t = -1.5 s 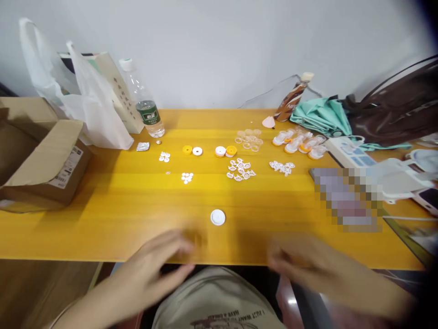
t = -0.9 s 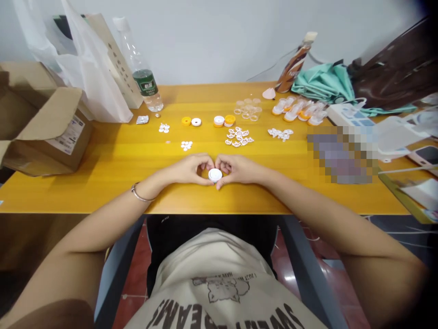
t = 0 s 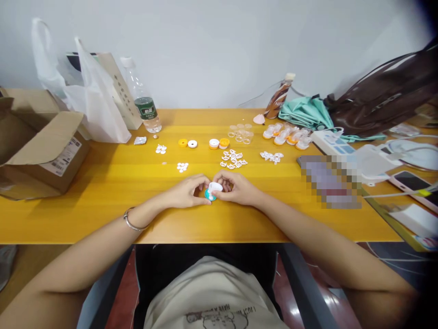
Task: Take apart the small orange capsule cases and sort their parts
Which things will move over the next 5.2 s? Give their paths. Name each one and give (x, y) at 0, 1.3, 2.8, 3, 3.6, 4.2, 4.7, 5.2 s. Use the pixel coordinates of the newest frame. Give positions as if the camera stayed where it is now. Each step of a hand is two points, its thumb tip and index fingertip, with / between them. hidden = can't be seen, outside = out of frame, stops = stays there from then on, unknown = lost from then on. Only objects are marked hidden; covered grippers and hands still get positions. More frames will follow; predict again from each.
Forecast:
white round cap: (216, 188) (210, 137) stops
teal round cap: (209, 196) (210, 193) (212, 185) stops
small white disc: hidden (208, 189) hidden hidden (181, 166) hidden hidden hidden
small white disc: hidden (210, 195) hidden hidden (211, 188) (213, 188) (196, 176) (181, 164)
left hand: (210, 203)/(208, 192) (207, 200)/(213, 188) (211, 190)/(205, 192) (209, 190)/(204, 191) (178, 165)/(178, 168) (214, 190)/(214, 190) (217, 192)/(212, 189) (182, 163)/(180, 165)
right hand: (211, 194)/(214, 187) (213, 125)/(211, 121) (208, 194)/(214, 187) (208, 195)/(213, 186) (209, 197)/(213, 186) (209, 199)/(215, 186) (209, 200)/(217, 187) (211, 198)/(213, 187)

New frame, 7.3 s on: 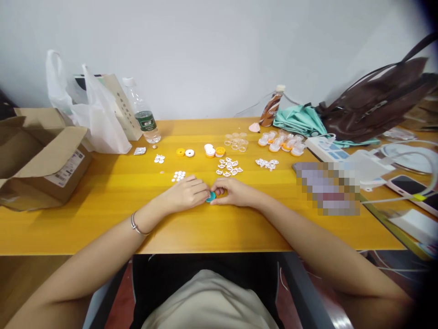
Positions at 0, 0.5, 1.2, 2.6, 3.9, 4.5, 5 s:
teal round cap: (211, 196) (211, 197) (210, 196) (183, 161) stops
white button-shaped plug: hidden hidden hidden (209, 197) (212, 194) (148, 159) (153, 159)
clear capsule cover: hidden hidden hidden hidden (283, 141) (277, 134) (222, 167)
left hand: (208, 197)/(205, 197) (209, 196)/(208, 196) (158, 174)/(156, 176) (181, 162)/(181, 163) (211, 194)/(215, 194) (147, 157)/(147, 158) (149, 159)/(152, 154)
right hand: (212, 204)/(213, 196) (212, 205)/(212, 196) (214, 202)/(210, 194) (213, 184)/(211, 179) (276, 141)/(282, 138) (272, 130)/(278, 124) (223, 169)/(220, 158)

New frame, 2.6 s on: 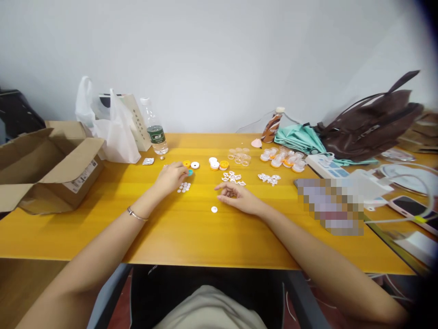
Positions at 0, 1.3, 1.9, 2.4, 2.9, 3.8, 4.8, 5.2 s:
white button-shaped plug: (214, 209) (217, 206) (157, 169) stops
clear capsule cover: hidden (285, 158) (279, 152) (228, 181) (221, 197) (216, 201) (215, 206) (215, 208)
white and orange capsule base: hidden hidden hidden (226, 188) (219, 205) (214, 208) (215, 211) (215, 212)
left hand: (188, 174)/(188, 175) (216, 207)/(220, 207) (156, 168)/(156, 169) (158, 170)/(160, 164) (217, 210)/(215, 206) (219, 219)/(210, 212) (215, 221)/(214, 211) (214, 221)/(213, 211)
right hand: (218, 197)/(216, 192) (279, 158)/(284, 155) (275, 148)/(280, 143) (229, 183)/(226, 173) (219, 198)/(219, 187) (213, 207)/(224, 205) (212, 221)/(215, 204) (213, 218)/(213, 201)

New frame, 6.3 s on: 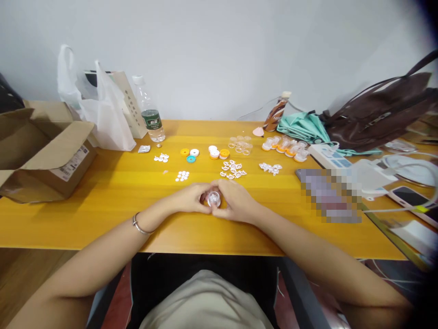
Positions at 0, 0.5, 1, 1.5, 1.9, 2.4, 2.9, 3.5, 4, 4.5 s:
clear capsule cover: (214, 197) (215, 197) (215, 197) (212, 197) (214, 197) (229, 177) (260, 143) (254, 145) (249, 145) (249, 146)
right hand: (212, 205)/(212, 192) (212, 204)/(212, 190) (211, 202)/(213, 188) (212, 206)/(209, 193) (207, 203)/(212, 190) (220, 182)/(225, 170) (257, 147)/(260, 141) (253, 147)/(257, 139) (251, 148)/(246, 149) (211, 208)/(213, 196)

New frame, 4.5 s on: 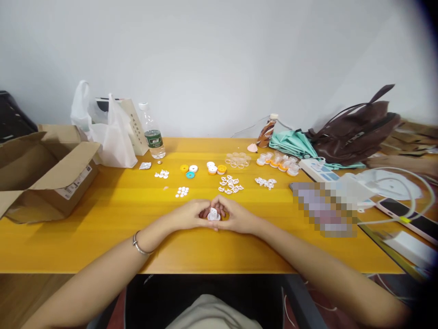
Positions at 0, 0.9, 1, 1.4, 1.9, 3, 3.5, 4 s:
white lens basket holder: (214, 213) (213, 217) (214, 216) (214, 217) (214, 211) (205, 194) (213, 202) (214, 200)
left hand: (218, 228)/(211, 219) (212, 226)/(213, 218) (214, 226)/(212, 220) (217, 221)/(213, 221) (215, 214)/(216, 212) (207, 199)/(212, 189) (210, 207)/(218, 192) (212, 199)/(214, 195)
right hand: (210, 225)/(212, 212) (214, 231)/(215, 218) (214, 231)/(213, 219) (211, 230)/(216, 223) (211, 230)/(212, 223) (211, 198)/(209, 199) (216, 207)/(216, 199) (218, 206)/(217, 199)

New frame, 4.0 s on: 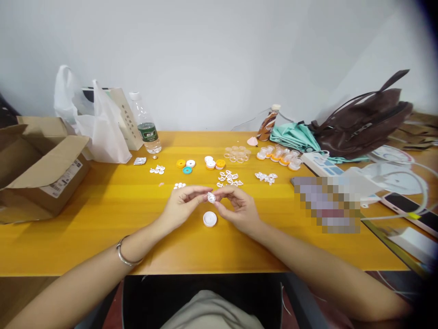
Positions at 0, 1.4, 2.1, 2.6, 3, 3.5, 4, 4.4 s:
white lens basket holder: (211, 197) (207, 196) (205, 197) (208, 196) (206, 197) (201, 189) stops
white slotted basket flap: hidden (214, 198) (213, 197) (215, 199) (214, 200) (235, 171) (227, 180) (228, 176)
left hand: (208, 196)/(211, 191) (209, 199)/(210, 205) (211, 205)/(214, 193) (215, 209)/(215, 191) (215, 201)/(215, 199) (204, 190)/(205, 184) (206, 194)/(202, 192) (204, 191)/(205, 182)
right hand: (216, 203)/(215, 196) (209, 204)/(212, 194) (210, 201)/(211, 199) (215, 199)/(216, 201) (216, 201)/(215, 205) (235, 172)/(235, 174) (228, 179)/(227, 180) (227, 177)/(224, 178)

